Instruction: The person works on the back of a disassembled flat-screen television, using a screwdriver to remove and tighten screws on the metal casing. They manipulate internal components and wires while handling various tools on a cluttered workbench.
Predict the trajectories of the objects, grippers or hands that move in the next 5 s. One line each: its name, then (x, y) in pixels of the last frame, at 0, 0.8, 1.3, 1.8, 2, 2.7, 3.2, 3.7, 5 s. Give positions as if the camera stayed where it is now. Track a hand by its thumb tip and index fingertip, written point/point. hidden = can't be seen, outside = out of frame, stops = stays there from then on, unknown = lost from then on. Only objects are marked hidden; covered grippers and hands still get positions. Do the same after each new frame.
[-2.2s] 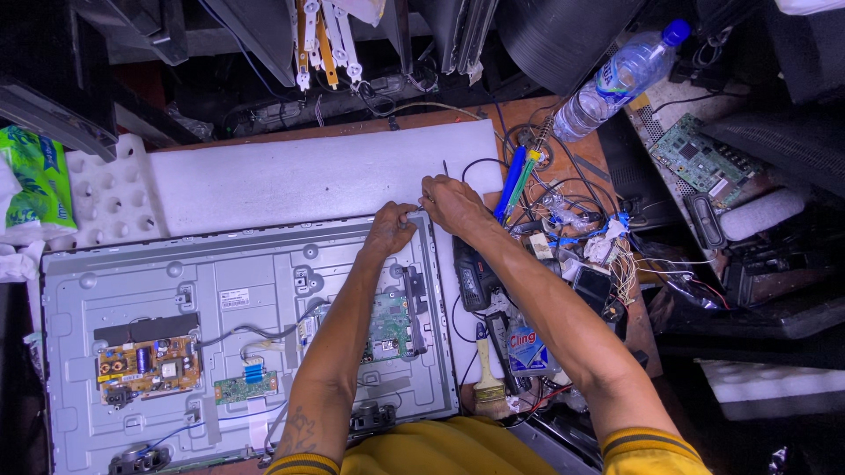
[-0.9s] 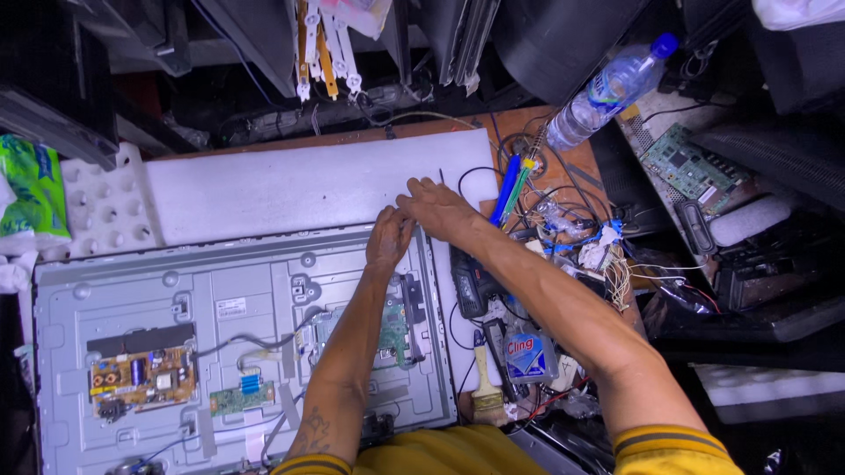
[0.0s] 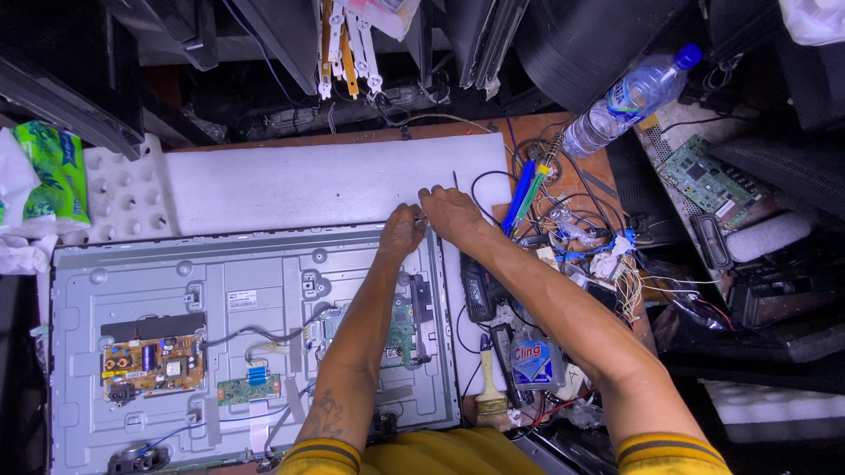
small yellow-handled screwdriver: (424, 215) (336, 216) (317, 214) (310, 213) (308, 213) (309, 230) (299, 221) (310, 219) (237, 211)
left hand: (421, 223)/(419, 220) (328, 243)/(327, 219) (329, 244)/(327, 226) (330, 243)/(324, 227) (329, 244)/(323, 227) (332, 240)/(328, 227) (316, 233)/(322, 230) (324, 225)/(324, 218) (222, 217)/(238, 218)
right hand: (435, 213)/(428, 199) (338, 223)/(338, 218) (314, 216)/(320, 216) (307, 215)/(313, 215) (306, 217)/(312, 216) (308, 233)/(313, 227) (313, 223)/(320, 229) (313, 215)/(304, 203) (228, 217)/(238, 215)

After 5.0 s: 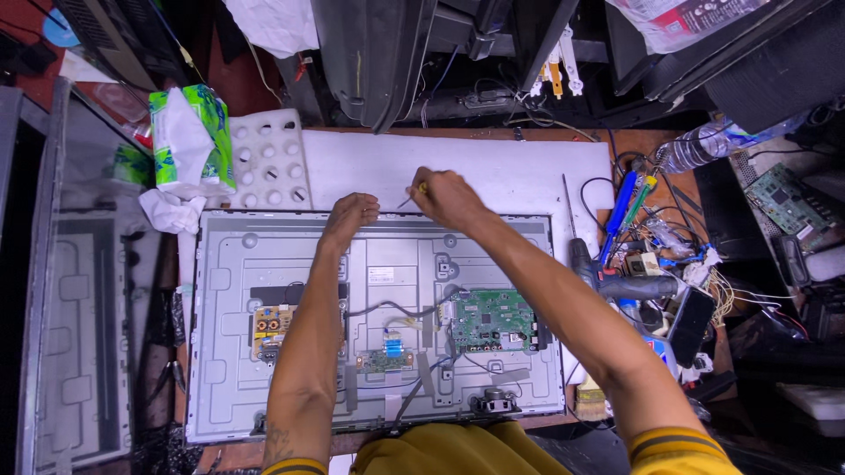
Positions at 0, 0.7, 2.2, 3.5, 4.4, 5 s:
small yellow-handled screwdriver: (416, 194) (400, 197) (392, 210) (387, 214) (350, 180) (334, 195)
left hand: (365, 198)/(375, 200) (381, 229)/(393, 213) (387, 219)/(390, 215) (389, 223)/(386, 216) (331, 204)/(334, 198) (330, 226)/(339, 213)
right hand: (410, 198)/(413, 198) (398, 199)/(402, 197) (392, 203)/(404, 202) (398, 211)/(396, 192) (346, 183)/(350, 184) (333, 198)/(337, 197)

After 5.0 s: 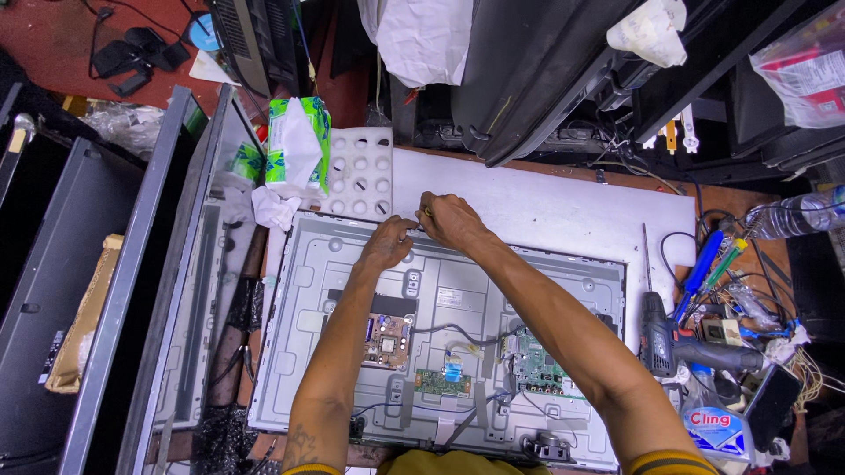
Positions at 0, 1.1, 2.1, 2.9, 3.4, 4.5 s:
small yellow-handled screwdriver: (425, 214) (408, 230) (399, 185) (325, 208) (316, 204) hidden
left hand: (407, 240)/(416, 229) (411, 238)/(411, 233) (401, 220)/(402, 217) (291, 230)/(284, 213) (310, 228)/(312, 209) (311, 227)/(307, 227)
right hand: (425, 217)/(427, 215) (410, 223)/(399, 206) (400, 184)/(405, 181) (327, 211)/(327, 209) (316, 207)/(318, 205) (287, 210)/(280, 205)

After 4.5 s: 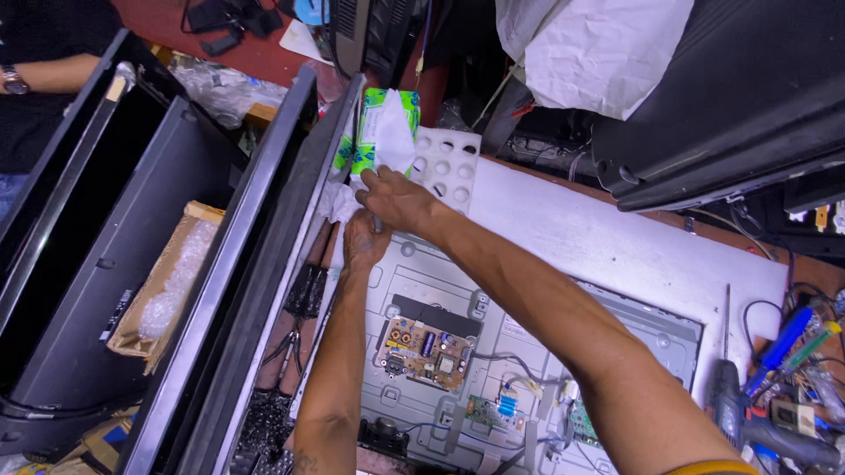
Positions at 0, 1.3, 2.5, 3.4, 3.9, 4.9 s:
left hand: (384, 222)/(378, 220) (350, 221)/(356, 225) (357, 260)/(359, 246) (354, 251)/(344, 261) (354, 246)/(346, 257) (358, 243)/(352, 251)
right hand: (372, 203)/(365, 196) (389, 206)/(389, 201) (356, 239)/(354, 231) (351, 228)/(351, 230) (344, 259)/(330, 233) (349, 256)/(343, 229)

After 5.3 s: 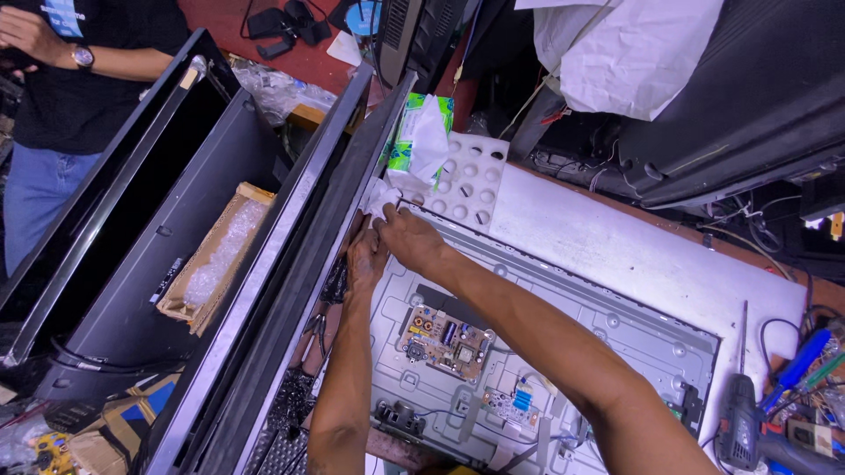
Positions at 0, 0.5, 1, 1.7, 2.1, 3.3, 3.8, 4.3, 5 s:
small yellow-handled screwdriver: hidden (419, 255) (369, 305) (359, 299) (355, 301) (351, 298) (356, 305) (389, 352) (325, 385)
handful of small silver screws: hidden (361, 286) hidden hidden hidden hidden hidden (344, 402) hidden
left hand: (386, 235)/(379, 238) (374, 272)/(373, 272) (353, 317)/(345, 306) (356, 314)/(356, 295) (357, 312)/(357, 294) (356, 301)/(357, 293) (356, 301)/(357, 296) (326, 393)/(333, 399) (327, 383)/(315, 371)
right hand: (392, 241)/(386, 228) (418, 265)/(419, 255) (372, 315)/(373, 309) (361, 308)/(368, 305) (352, 305)/(365, 301) (361, 306)/(362, 287) (375, 306)/(360, 292) (377, 359)/(384, 347) (325, 398)/(329, 387)

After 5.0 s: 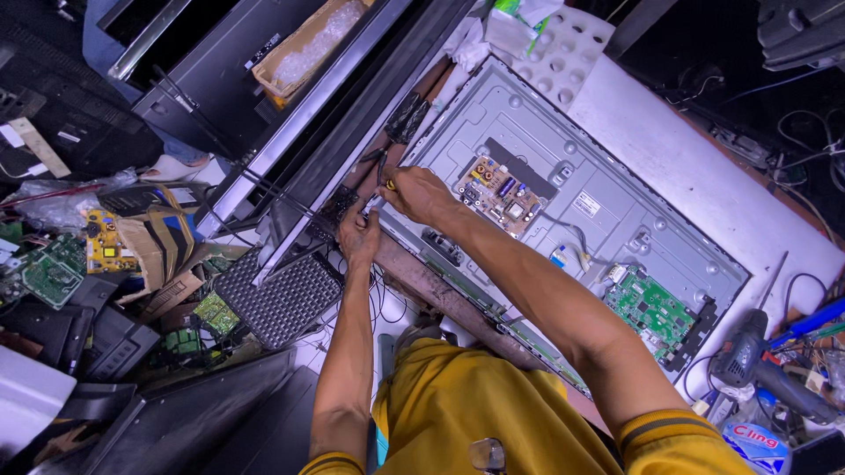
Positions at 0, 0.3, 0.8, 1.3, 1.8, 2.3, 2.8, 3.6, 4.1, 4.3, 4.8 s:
small yellow-handled screwdriver: (387, 187) (382, 188) (371, 200) hidden hidden hidden hidden hidden (413, 191) (453, 196) (559, 223)
handful of small silver screws: hidden hidden hidden hidden hidden hidden hidden hidden hidden (372, 240) (518, 260)
left hand: (373, 212)/(363, 200) (373, 216)/(368, 198) (372, 216)/(370, 196) (374, 218)/(370, 201) (373, 217)/(371, 199) (372, 215)/(370, 208) (369, 211)/(370, 203) (372, 209)/(371, 203) (371, 200)/(370, 197) (363, 228)/(367, 232) (486, 244)/(514, 245)
right hand: (385, 198)/(389, 193) (382, 198)/(386, 193) (378, 208)/(384, 205) (375, 205)/(387, 200) (373, 196)/(370, 192) (360, 198)/(360, 194) (378, 202)/(363, 180) (386, 205)/(371, 194) (425, 203)/(418, 194) (470, 203)/(464, 198) (569, 243)/(549, 248)

